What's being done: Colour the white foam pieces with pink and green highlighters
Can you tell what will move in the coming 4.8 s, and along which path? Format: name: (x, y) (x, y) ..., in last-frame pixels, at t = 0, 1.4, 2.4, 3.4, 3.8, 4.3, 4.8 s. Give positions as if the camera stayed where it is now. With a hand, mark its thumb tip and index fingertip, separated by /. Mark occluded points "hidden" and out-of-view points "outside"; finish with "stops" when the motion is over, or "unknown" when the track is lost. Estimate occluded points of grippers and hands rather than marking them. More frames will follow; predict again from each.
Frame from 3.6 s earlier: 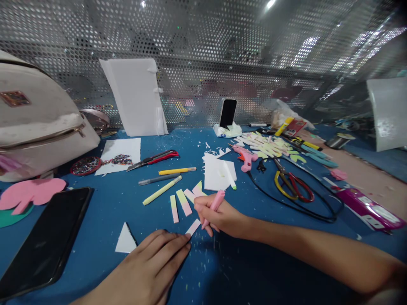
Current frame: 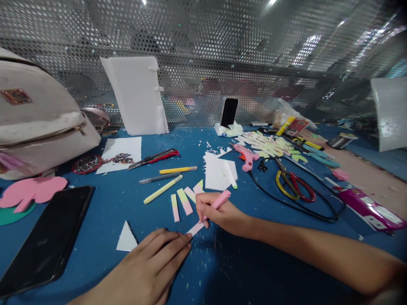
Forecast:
pink highlighter: (214, 206) (216, 207) (217, 216) stops
left hand: (163, 266)/(195, 247) (179, 273)/(196, 247) (178, 266)/(193, 248) (174, 264)/(194, 247) (174, 263)/(194, 249) (175, 265)/(194, 248) (178, 265)/(195, 248)
right hand: (193, 206)/(204, 223) (196, 206)/(196, 208) (196, 218)/(210, 221) (197, 215)/(212, 221) (197, 214)/(212, 221) stops

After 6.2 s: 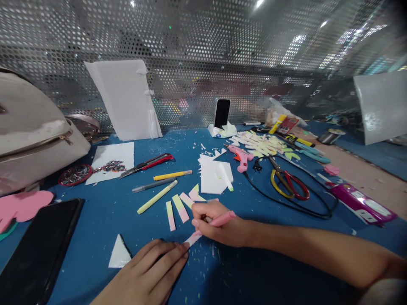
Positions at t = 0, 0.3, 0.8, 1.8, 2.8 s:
right hand: (193, 223)/(208, 227) (193, 222)/(208, 227) (194, 224)/(208, 228) (197, 219)/(212, 225) (196, 215)/(210, 225)

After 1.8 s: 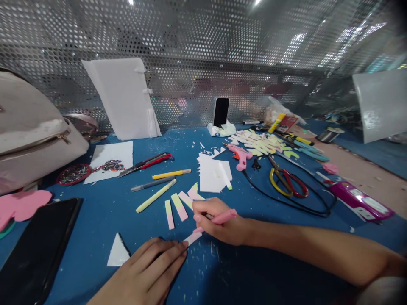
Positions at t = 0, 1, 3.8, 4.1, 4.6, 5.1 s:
pink highlighter: (215, 221) (215, 219) (215, 213) stops

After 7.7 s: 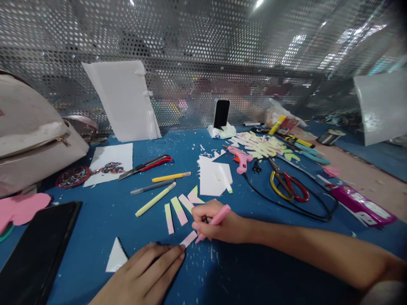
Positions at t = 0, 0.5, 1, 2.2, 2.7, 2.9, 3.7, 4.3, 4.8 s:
right hand: (191, 226)/(205, 229) (192, 223)/(204, 227) (191, 222)/(204, 227) (191, 219)/(205, 225) (192, 218)/(205, 225) (191, 218)/(206, 224) (192, 216)/(206, 224) stops

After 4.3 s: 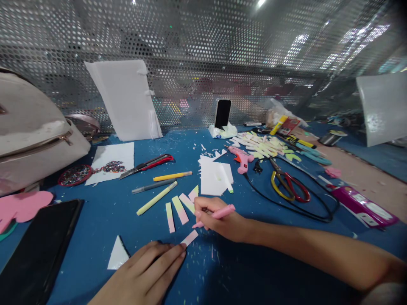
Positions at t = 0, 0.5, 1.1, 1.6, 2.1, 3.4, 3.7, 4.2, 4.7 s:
left hand: (167, 278)/(187, 258) (165, 277)/(187, 257) (165, 278)/(187, 258) (166, 282)/(187, 259) (166, 279)/(187, 257) (159, 278)/(187, 257) (160, 278)/(187, 257) (162, 277)/(187, 257) (159, 278)/(186, 257)

